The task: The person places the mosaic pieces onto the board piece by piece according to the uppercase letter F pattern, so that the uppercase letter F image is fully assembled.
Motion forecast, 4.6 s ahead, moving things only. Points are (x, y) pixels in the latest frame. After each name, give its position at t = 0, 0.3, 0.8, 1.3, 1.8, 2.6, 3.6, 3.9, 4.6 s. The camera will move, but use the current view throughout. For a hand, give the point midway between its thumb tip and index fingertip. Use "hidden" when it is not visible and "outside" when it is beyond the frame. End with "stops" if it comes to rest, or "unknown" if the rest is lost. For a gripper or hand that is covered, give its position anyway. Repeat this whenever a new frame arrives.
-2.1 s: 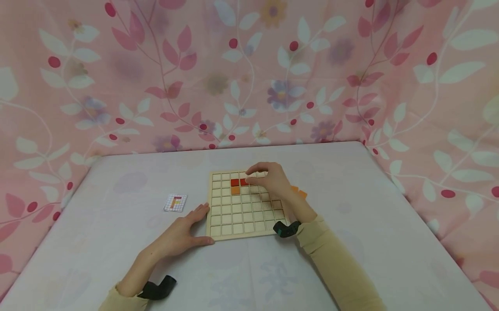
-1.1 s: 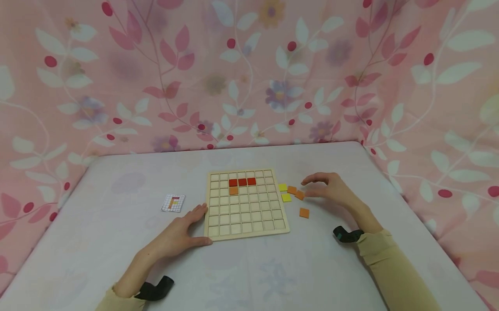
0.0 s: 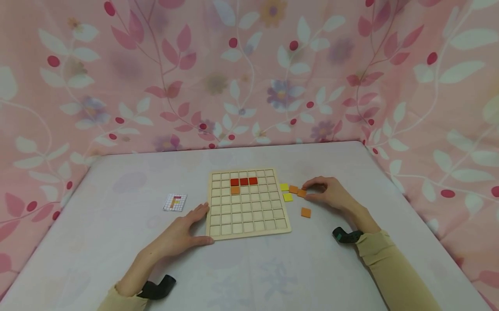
orange square tile: (302, 194) (302, 193) (302, 193) (302, 193) (295, 186) (254, 181) (236, 192) (235, 195) (235, 198)
right hand: (303, 193) (304, 193) (304, 192) (303, 192) (296, 186) (255, 180) (237, 193) (236, 195) (235, 197)

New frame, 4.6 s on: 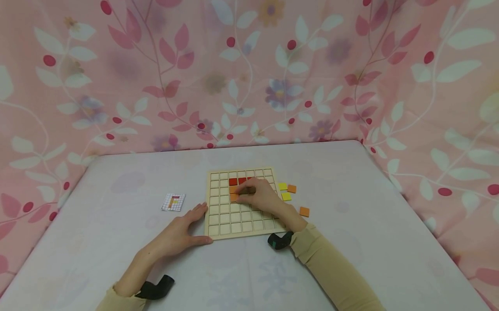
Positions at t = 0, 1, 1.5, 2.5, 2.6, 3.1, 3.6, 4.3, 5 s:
orange square tile: (304, 212) (304, 212) (304, 212) (304, 212) (304, 212) (304, 211) (305, 196) stops
right hand: (234, 196) (234, 197) (250, 186) (300, 192) (300, 194) (298, 198) (302, 190) stops

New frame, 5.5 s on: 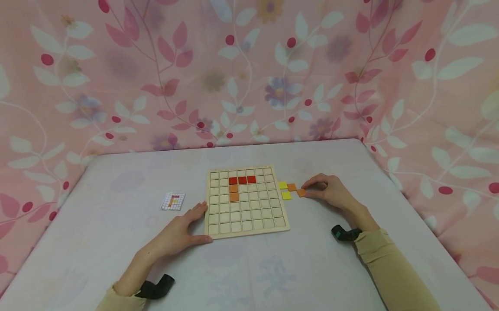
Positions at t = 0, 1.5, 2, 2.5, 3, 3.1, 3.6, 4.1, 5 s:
orange square tile: (302, 193) (249, 187) (245, 191) (239, 198) (236, 204) stops
right hand: (303, 191) (250, 187) (246, 192) (240, 198) (235, 204) stops

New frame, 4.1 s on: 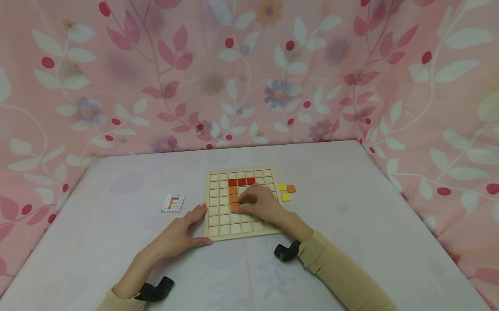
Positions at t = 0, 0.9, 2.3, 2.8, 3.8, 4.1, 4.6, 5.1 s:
orange square tile: (291, 188) (291, 188) (291, 188) (291, 189) (291, 186) (285, 182) (262, 186) (254, 194)
right hand: (235, 207) (235, 208) (292, 182) (293, 187) (293, 185) (288, 183) (264, 187) (255, 193)

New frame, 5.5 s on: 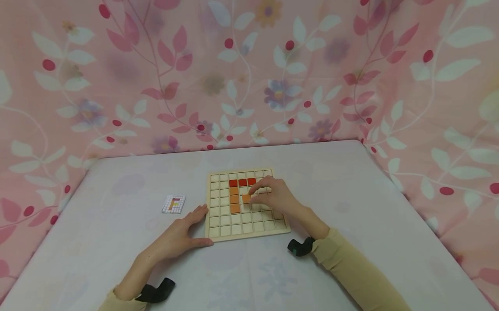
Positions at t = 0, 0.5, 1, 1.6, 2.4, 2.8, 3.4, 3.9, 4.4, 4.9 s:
orange square tile: (246, 199) (239, 211) (236, 217) stops
right hand: (248, 199) (240, 212) (236, 218) (237, 218) (247, 202) (277, 181) (286, 186) (286, 187) (286, 187) (287, 183)

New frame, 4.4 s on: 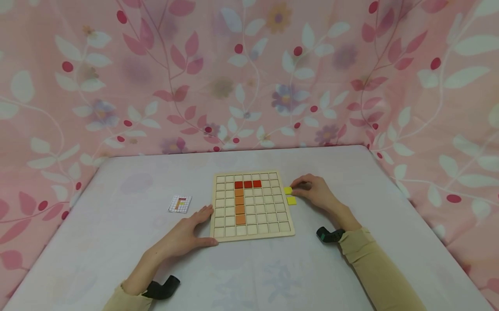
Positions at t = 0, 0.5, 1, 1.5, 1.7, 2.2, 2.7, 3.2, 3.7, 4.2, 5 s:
yellow square tile: (288, 190) (289, 186) (282, 186) (269, 184) (265, 185) (254, 188) (250, 197) stops
right hand: (291, 190) (292, 186) (285, 186) (273, 185) (268, 185) (257, 189) (252, 197) (251, 200) (251, 200) (254, 194) (295, 188)

